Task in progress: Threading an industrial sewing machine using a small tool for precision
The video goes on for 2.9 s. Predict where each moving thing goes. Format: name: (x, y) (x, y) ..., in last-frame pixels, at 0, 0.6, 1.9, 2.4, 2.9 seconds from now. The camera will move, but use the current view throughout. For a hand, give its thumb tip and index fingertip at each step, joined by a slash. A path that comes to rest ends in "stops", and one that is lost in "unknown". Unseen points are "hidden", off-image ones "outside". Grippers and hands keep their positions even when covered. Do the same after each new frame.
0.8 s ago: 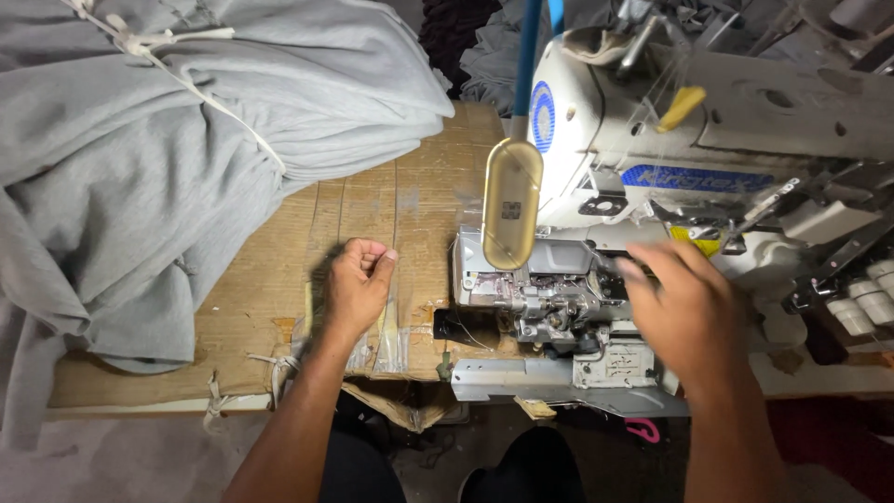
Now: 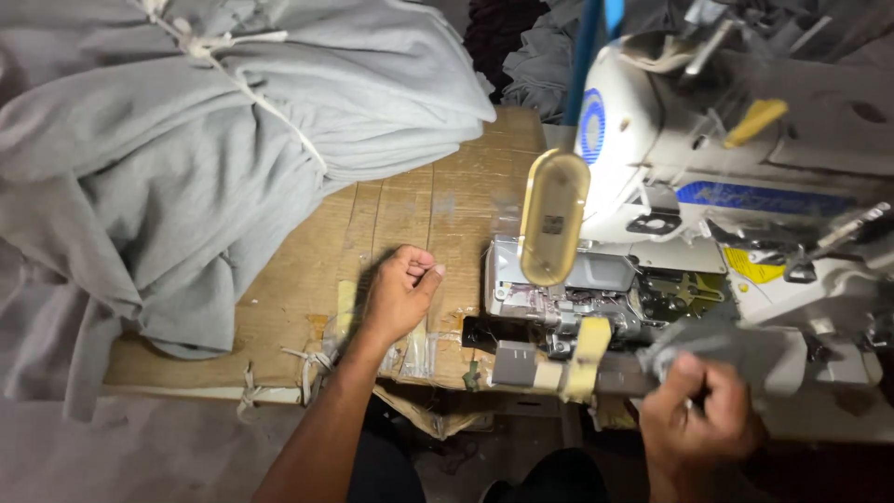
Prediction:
grey metal sewing machine front cover: (636, 366) (639, 306) (645, 275) stops
small thread snips: hidden (758, 314) outside outside outside
right hand: (703, 357)/(684, 369) (724, 312)/(702, 337) outside outside outside

